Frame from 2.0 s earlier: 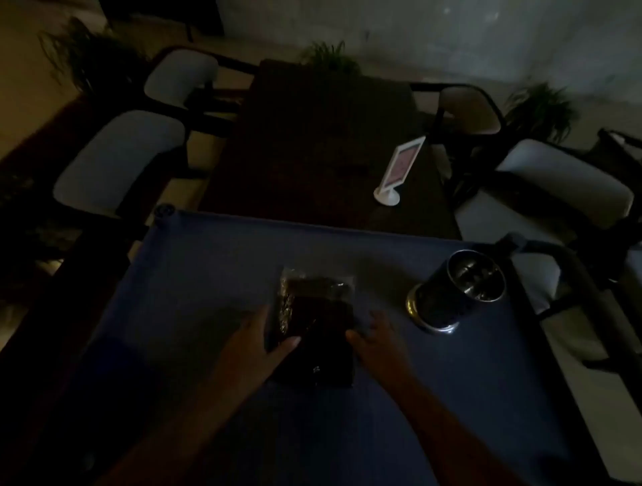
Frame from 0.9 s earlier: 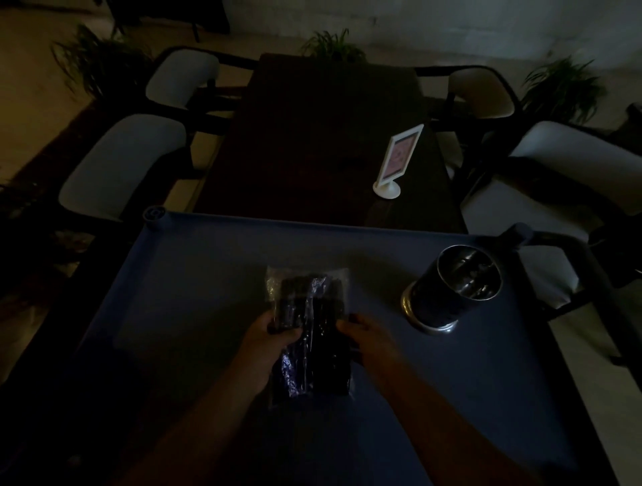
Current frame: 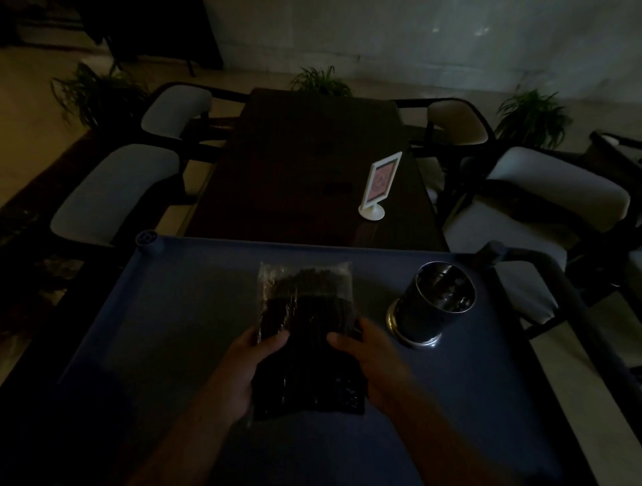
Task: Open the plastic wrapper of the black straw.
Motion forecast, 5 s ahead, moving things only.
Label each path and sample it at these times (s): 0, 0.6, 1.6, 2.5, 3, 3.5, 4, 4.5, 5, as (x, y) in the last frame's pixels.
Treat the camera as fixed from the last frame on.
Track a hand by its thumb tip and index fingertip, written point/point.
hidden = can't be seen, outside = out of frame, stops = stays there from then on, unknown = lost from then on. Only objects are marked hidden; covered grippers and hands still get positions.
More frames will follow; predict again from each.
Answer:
clear plastic wrapper: (308, 340) (318, 337) (332, 328) (302, 313) (296, 315) (300, 308) (301, 313) (310, 327) (319, 332)
bundle of black straws: (308, 349) (317, 348) (331, 340) (303, 324) (295, 323) (298, 315) (299, 322) (309, 334) (316, 338)
left hand: (291, 338)/(290, 325) (306, 350)/(304, 323) (323, 344)/(313, 321) (325, 321)/(317, 297) (306, 314)/(308, 299) (313, 319)/(301, 287) (304, 321)/(303, 298) (325, 334)/(314, 305) (330, 335)/(319, 302)
right hand: (327, 341)/(328, 321) (347, 349)/(345, 314) (362, 338)/(356, 306) (310, 282)/(324, 229) (263, 292)/(296, 254) (276, 261)/(307, 262) (298, 262)/(308, 274) (317, 266)/(322, 273) (339, 250)/(339, 257)

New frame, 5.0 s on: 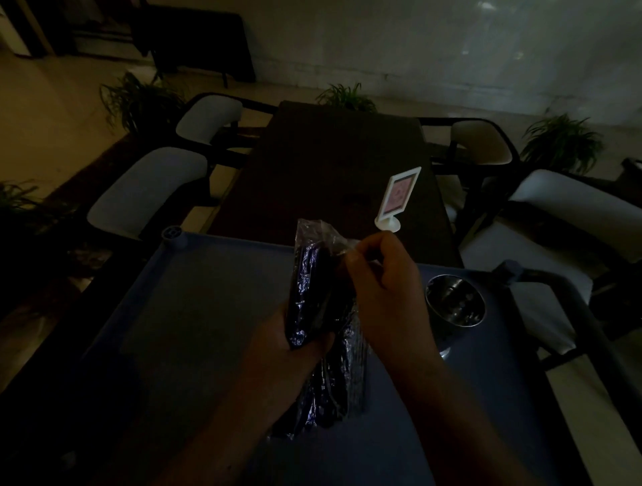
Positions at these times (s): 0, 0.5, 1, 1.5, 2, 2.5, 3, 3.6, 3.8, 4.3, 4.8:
clear plastic wrapper: (324, 326) (331, 326) (337, 325) (334, 325) (338, 321) (343, 319) (356, 318) (373, 323) (379, 325) (365, 332) (344, 319)
bundle of black straws: (321, 333) (328, 333) (332, 333) (330, 336) (334, 338) (336, 341) (345, 353) (359, 373) (361, 375) (352, 374) (332, 364)
left hand: (335, 332)/(327, 300) (343, 333)/(337, 306) (345, 336)/(338, 309) (337, 338)/(329, 313) (334, 338)/(328, 318) (338, 344)/(332, 322) (345, 357)/(342, 333) (354, 380)/(346, 354) (352, 384)/(346, 353) (341, 389)/(338, 348) (324, 375)/(320, 337)
right hand: (349, 251)/(348, 257) (363, 245)/(360, 250) (375, 239)/(371, 245) (374, 230)/(371, 240) (375, 209)/(374, 217) (395, 197)/(396, 205) (391, 189)/(400, 189) (399, 165)/(407, 156) (383, 167)/(386, 161) (349, 171)/(349, 164) (405, 177)/(416, 153)

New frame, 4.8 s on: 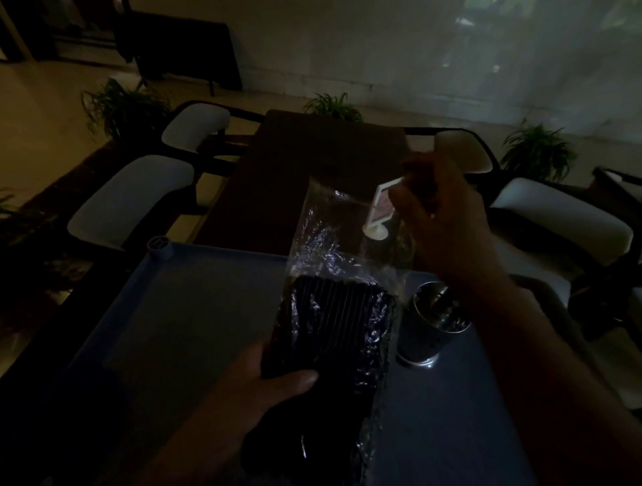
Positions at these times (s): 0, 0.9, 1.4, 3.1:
clear plastic wrapper: (336, 331) (344, 315) (369, 310) (402, 327)
bundle of black straws: (325, 376) (337, 358) (362, 352) (394, 354)
left hand: (317, 387)/(312, 349) (326, 362)/(316, 316) (375, 371)/(357, 317) (369, 316)/(372, 302)
right hand: (393, 190)/(402, 166) (347, 353)/(351, 318) (367, 342)/(367, 315) (389, 383)/(397, 324)

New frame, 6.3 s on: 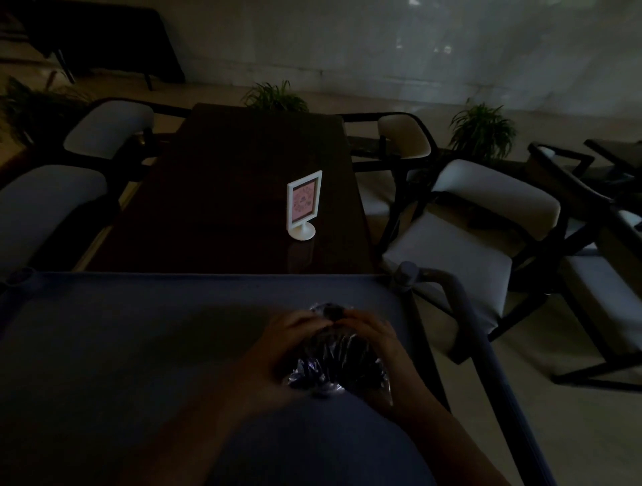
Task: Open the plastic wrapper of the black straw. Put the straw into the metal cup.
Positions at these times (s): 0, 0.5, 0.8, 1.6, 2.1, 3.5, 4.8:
clear plastic wrapper: (336, 359) (332, 319) (333, 311) (338, 295) (340, 270) (151, 327) (180, 376)
bundle of black straws: (334, 361) (328, 329) stops
left hand: (333, 357)/(340, 320) (324, 340)/(316, 289) (303, 310)/(306, 294) (291, 269)/(289, 266) (291, 226)/(287, 226) (76, 418)/(84, 397) (303, 358)/(283, 306)
right hand: (330, 372)/(336, 321) (337, 346)/(346, 303) (361, 330)/(372, 294) (392, 276)/(394, 278) (412, 236)/(414, 234) (191, 389)/(181, 373) (362, 359)/(373, 369)

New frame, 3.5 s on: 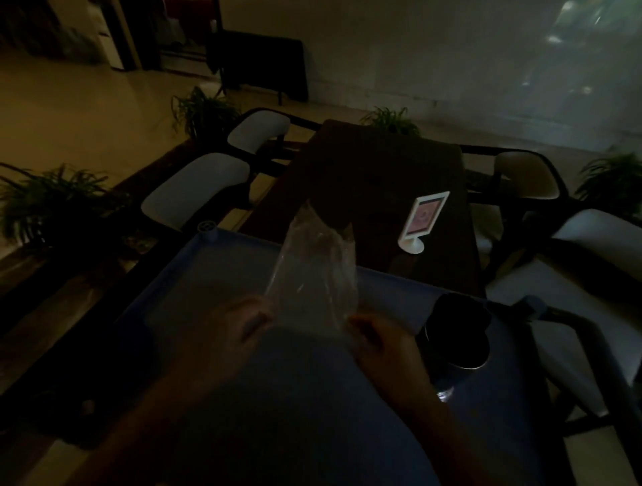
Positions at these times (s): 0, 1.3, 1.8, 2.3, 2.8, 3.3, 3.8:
clear plastic wrapper: (313, 283) (325, 334) stops
bundle of black straws: (457, 329) (457, 329) (455, 325) (455, 325) (483, 325) (542, 310) (586, 297)
left hand: (265, 329)/(272, 316) (436, 344)/(420, 296) (447, 341)/(447, 300) (451, 336)/(448, 305) (466, 328)/(463, 295) (467, 331)/(464, 296) (483, 315)/(474, 269)
right hand: (347, 335)/(343, 321) (495, 363)/(509, 374) (452, 332)/(471, 317) (457, 331)/(467, 322) (490, 306)/(495, 285) (556, 272)/(555, 269) outside

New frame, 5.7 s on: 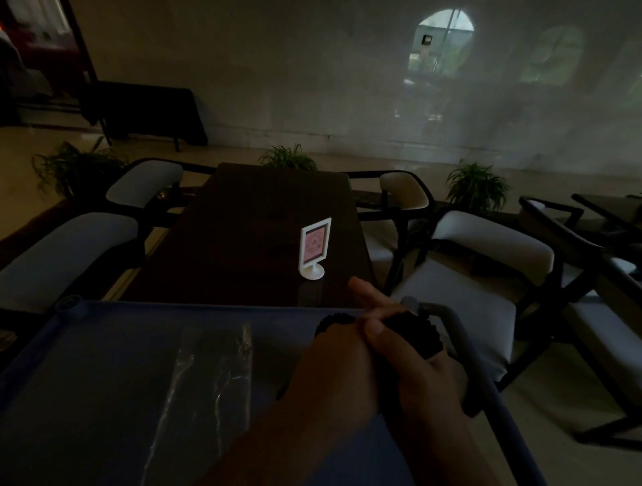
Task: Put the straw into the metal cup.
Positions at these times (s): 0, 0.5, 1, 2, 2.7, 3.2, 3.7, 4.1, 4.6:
bundle of black straws: hidden hidden (430, 386) (398, 351) (359, 340) (353, 351) (347, 356) stops

